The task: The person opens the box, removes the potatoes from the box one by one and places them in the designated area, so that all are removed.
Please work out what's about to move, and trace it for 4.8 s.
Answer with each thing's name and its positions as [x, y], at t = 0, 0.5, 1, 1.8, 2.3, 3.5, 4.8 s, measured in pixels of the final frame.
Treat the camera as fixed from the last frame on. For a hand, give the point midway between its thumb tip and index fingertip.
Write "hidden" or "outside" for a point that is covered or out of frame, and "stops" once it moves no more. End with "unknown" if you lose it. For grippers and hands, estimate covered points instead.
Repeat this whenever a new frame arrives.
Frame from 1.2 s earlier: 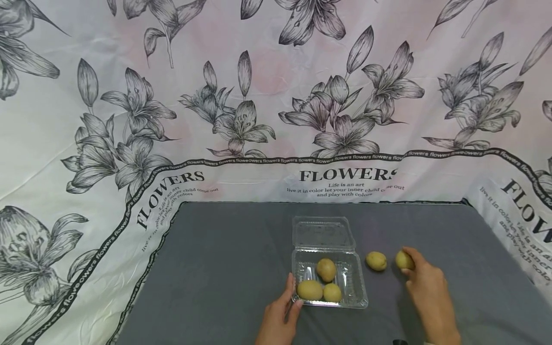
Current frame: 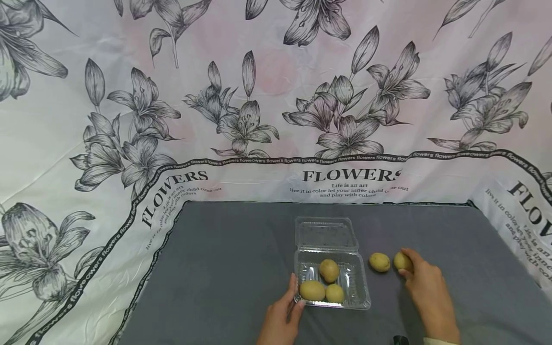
right hand: [404, 259] [405, 259] [404, 256] [378, 258] [354, 265] [337, 287] [332, 293]

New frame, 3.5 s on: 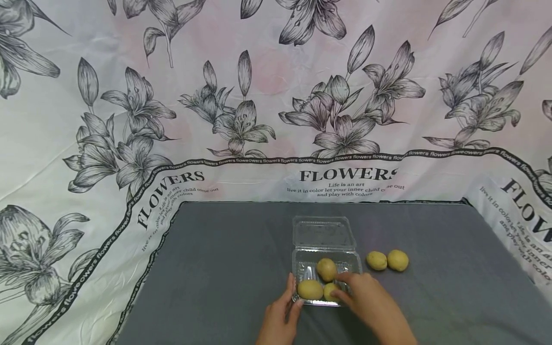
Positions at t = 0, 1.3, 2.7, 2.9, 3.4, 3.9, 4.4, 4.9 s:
small yellow potato: [331, 291] [331, 291] [331, 292] [331, 291] [334, 288] [336, 284] [338, 281] [341, 278]
right hand: [335, 286] [330, 292] [330, 290] [330, 288] [333, 285] [335, 282] [337, 278] [340, 276]

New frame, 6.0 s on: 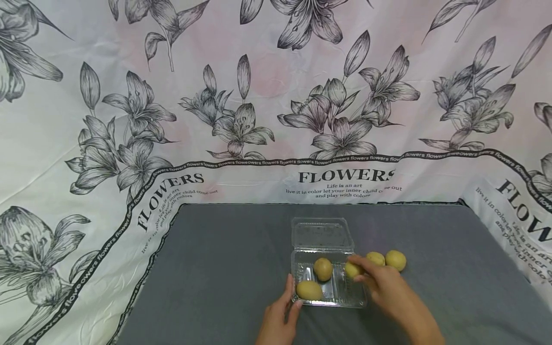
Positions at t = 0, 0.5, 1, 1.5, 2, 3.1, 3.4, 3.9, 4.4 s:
small yellow potato: [354, 269] [367, 267] [385, 263] [402, 262] [415, 259] [418, 260] stops
right hand: [354, 267] [366, 265] [384, 260] [403, 259] [417, 255] stops

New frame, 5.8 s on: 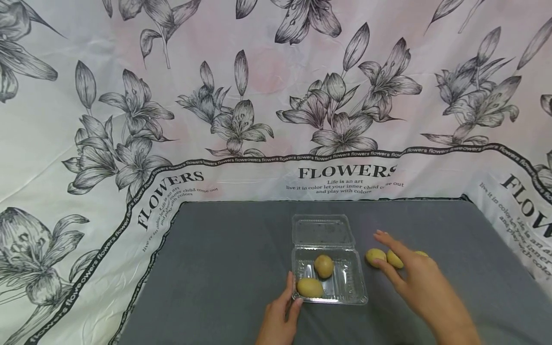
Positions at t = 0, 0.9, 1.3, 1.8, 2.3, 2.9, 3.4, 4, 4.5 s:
right hand: [376, 247] [324, 271] [316, 276] [313, 280] stops

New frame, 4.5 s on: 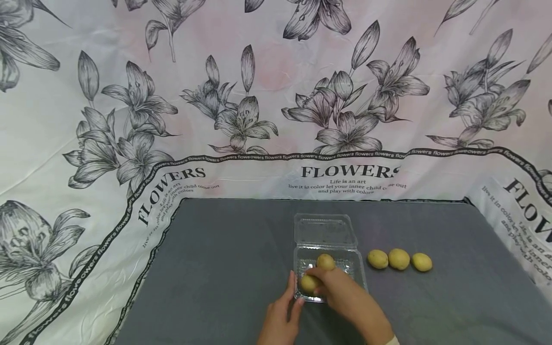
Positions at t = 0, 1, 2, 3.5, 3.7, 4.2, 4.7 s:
oblong yellow potato: [311, 283] [328, 272] [371, 269] [391, 282] stops
right hand: [313, 283] [330, 270] [373, 267] [392, 280] stops

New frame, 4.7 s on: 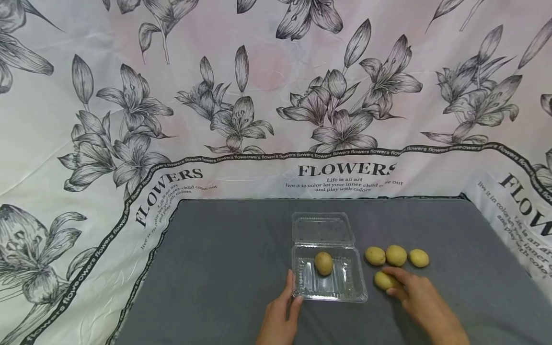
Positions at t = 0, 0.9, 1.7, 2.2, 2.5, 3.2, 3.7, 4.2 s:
right hand: [387, 279] [388, 279] [372, 270] [344, 267] [335, 267] [326, 265] stops

